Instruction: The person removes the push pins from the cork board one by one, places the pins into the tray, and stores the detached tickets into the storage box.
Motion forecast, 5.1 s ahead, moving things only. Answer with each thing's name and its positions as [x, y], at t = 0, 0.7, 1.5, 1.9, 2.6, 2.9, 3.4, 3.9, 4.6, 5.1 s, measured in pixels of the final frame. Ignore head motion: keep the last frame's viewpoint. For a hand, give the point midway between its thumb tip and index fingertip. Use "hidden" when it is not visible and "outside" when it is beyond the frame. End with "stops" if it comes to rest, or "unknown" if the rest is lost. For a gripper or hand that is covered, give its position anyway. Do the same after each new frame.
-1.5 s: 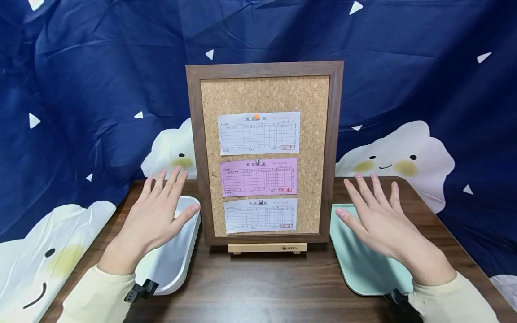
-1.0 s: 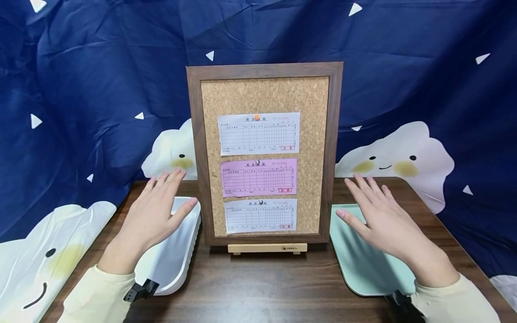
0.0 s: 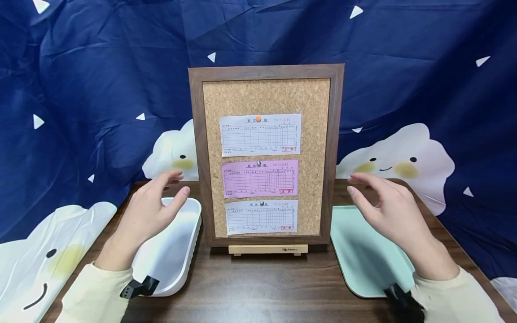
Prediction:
left hand: [190, 181] [193, 173] [198, 161] [200, 158] [204, 150] [204, 149] [208, 143] [214, 140] [222, 137] [224, 132]
right hand: [356, 183] [348, 175] [337, 163] [329, 158] [318, 152] [314, 149] [311, 141] [307, 136] [294, 129] [287, 126]

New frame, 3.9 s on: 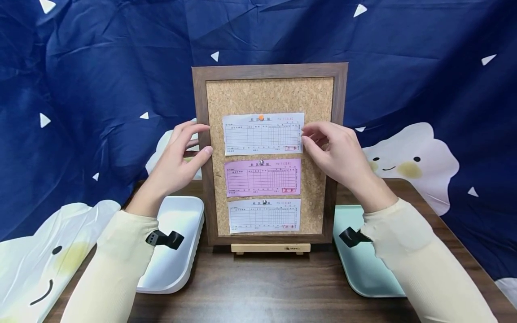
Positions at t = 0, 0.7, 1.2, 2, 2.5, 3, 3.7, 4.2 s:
left hand: [217, 139] [225, 136] [227, 130] [233, 132] [234, 135] stops
right hand: [310, 135] [297, 128] [290, 125] [281, 122] [275, 121] [272, 119] stops

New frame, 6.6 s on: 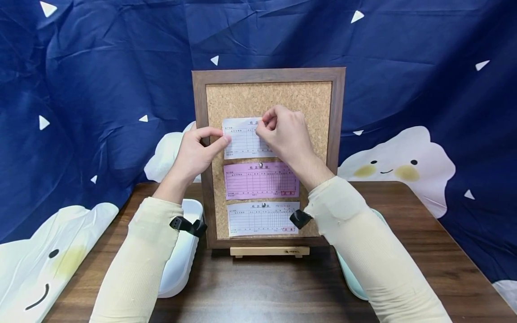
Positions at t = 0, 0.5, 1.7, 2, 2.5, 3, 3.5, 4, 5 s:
white paper ticket: [263, 138] [262, 138] [259, 138] [257, 138] [252, 135] [247, 137] [242, 135] [235, 132] [226, 131]
left hand: [235, 138] [235, 138] [231, 138] [229, 138] [223, 137] [219, 136] [214, 136] [206, 134] [197, 133]
right hand: [270, 124] [271, 124] [277, 124] [280, 123] [284, 122] [289, 123] [293, 124] [297, 125] [308, 125]

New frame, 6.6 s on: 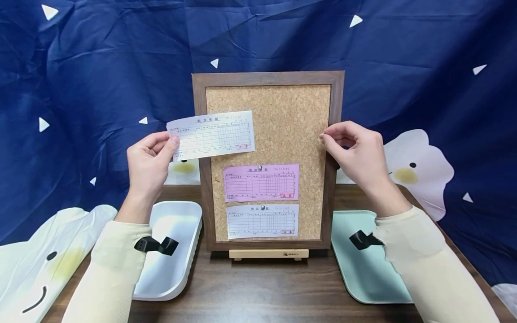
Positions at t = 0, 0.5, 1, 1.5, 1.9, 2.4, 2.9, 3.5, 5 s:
white paper ticket: [212, 135] [207, 138] [203, 139] [199, 140] [195, 142] [192, 145] [188, 148] [182, 149] [171, 164]
orange push pin: [322, 135] [326, 139] [331, 141] [338, 143] [343, 146] [350, 149] [355, 156] [358, 164] [358, 182]
left hand: [185, 137] [181, 139] [177, 142] [172, 142] [167, 143] [165, 147] [161, 149] [155, 151] [143, 164]
right hand: [332, 134] [335, 140] [339, 141] [348, 144] [353, 147] [359, 151] [365, 158] [366, 164] [368, 183]

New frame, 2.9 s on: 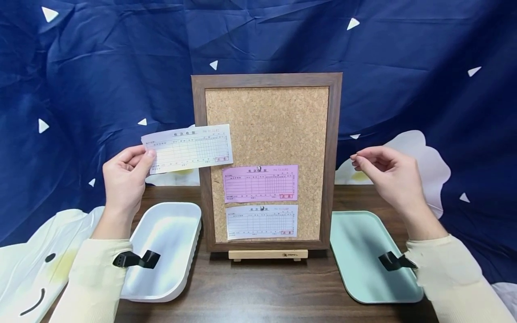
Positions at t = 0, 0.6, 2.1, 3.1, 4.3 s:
white paper ticket: [187, 149] [182, 151] [171, 165] [165, 174] [160, 188]
orange push pin: [353, 157] [356, 164] [356, 182] [357, 194] [353, 207]
left hand: [161, 150] [154, 152] [142, 165] [139, 174] [135, 185]
right hand: [363, 158] [364, 164] [366, 183] [365, 195] [361, 207]

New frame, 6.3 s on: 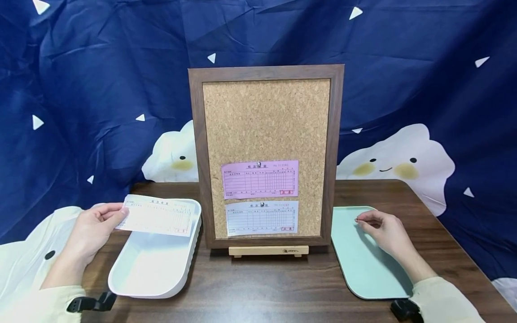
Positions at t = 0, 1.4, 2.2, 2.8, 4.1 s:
white paper ticket: [157, 215] [161, 226] [154, 227] [163, 239] [163, 239]
left hand: [133, 209] [142, 219] [135, 216] [136, 212] [166, 197]
right hand: [363, 222] [365, 224] [368, 221] [373, 215] [364, 203]

